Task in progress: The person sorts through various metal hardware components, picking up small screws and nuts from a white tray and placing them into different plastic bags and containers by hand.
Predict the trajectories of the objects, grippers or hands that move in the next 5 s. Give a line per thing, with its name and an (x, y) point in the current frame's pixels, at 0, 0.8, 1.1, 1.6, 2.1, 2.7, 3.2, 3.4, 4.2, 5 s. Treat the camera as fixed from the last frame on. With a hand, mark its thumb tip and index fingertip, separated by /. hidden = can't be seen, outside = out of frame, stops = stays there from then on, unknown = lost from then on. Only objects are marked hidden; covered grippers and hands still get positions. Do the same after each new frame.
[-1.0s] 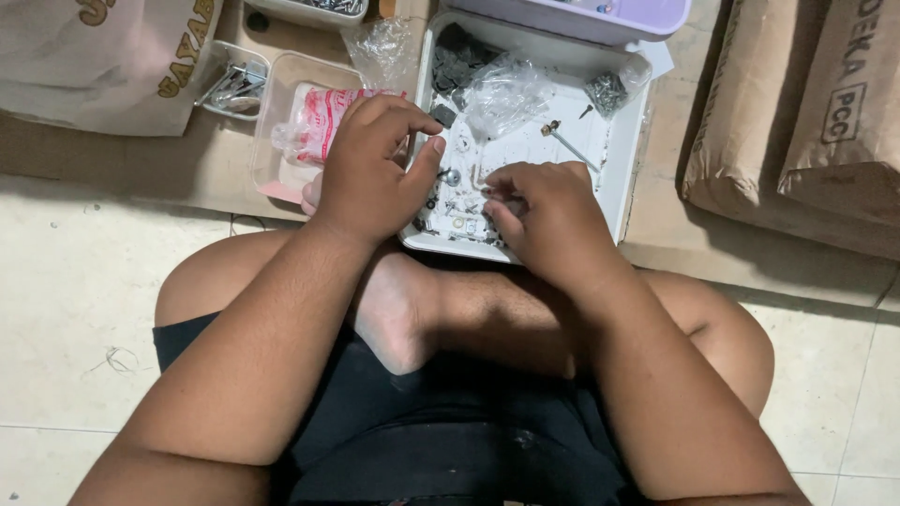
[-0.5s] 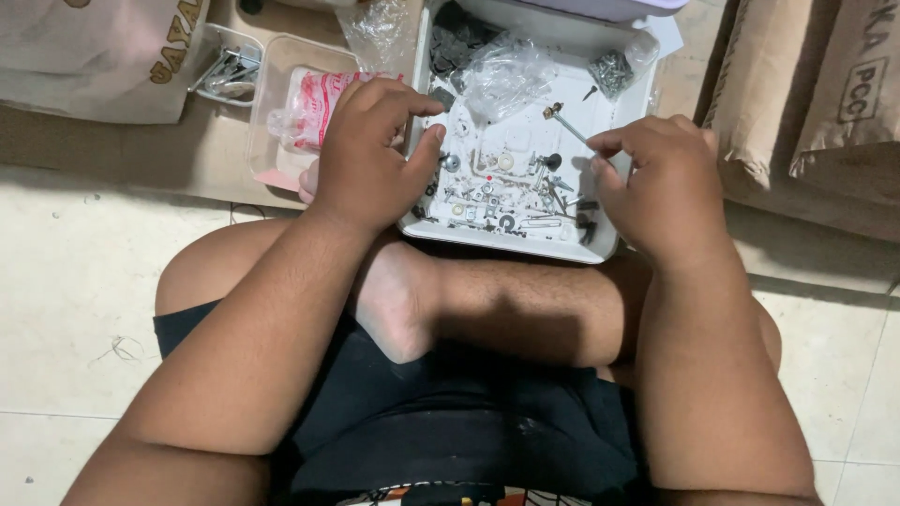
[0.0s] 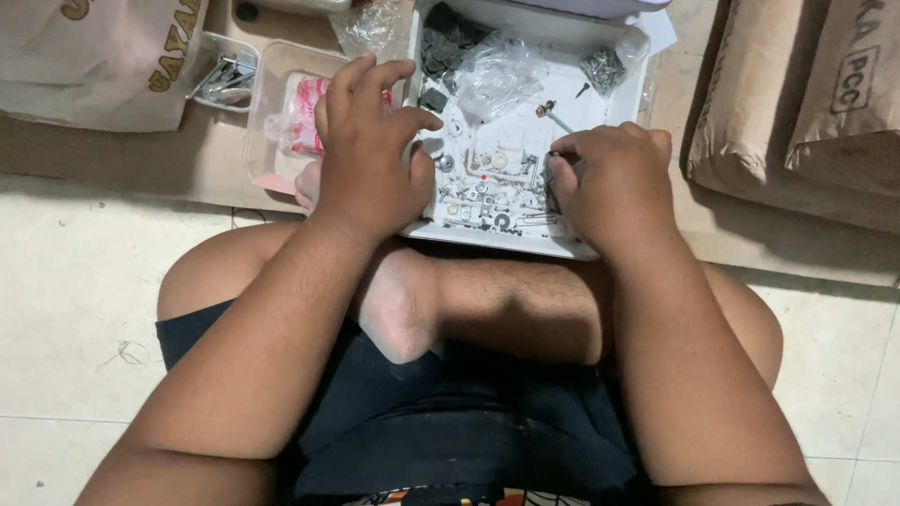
handful of small metal nuts and screws: hidden hidden hidden hidden (442, 211) (438, 173) (399, 133) (397, 137) (450, 194) (447, 186)
left hand: (414, 151)/(434, 134) (415, 128)/(422, 108) (436, 138)/(439, 115) (423, 126)/(425, 110) (474, 205)/(477, 187) (466, 169)/(460, 154) (433, 135)/(433, 106) (436, 138)/(436, 111) (478, 189)/(479, 174) (475, 181)/(477, 160)
right hand: (558, 162)/(559, 155) (566, 131)/(559, 111) (606, 201)/(604, 180) (582, 233)/(583, 217) (511, 230)/(524, 222) (535, 165)/(538, 145) (522, 232)/(514, 220) (518, 233)/(512, 219) (530, 202)/(528, 188) (506, 212)/(506, 198)

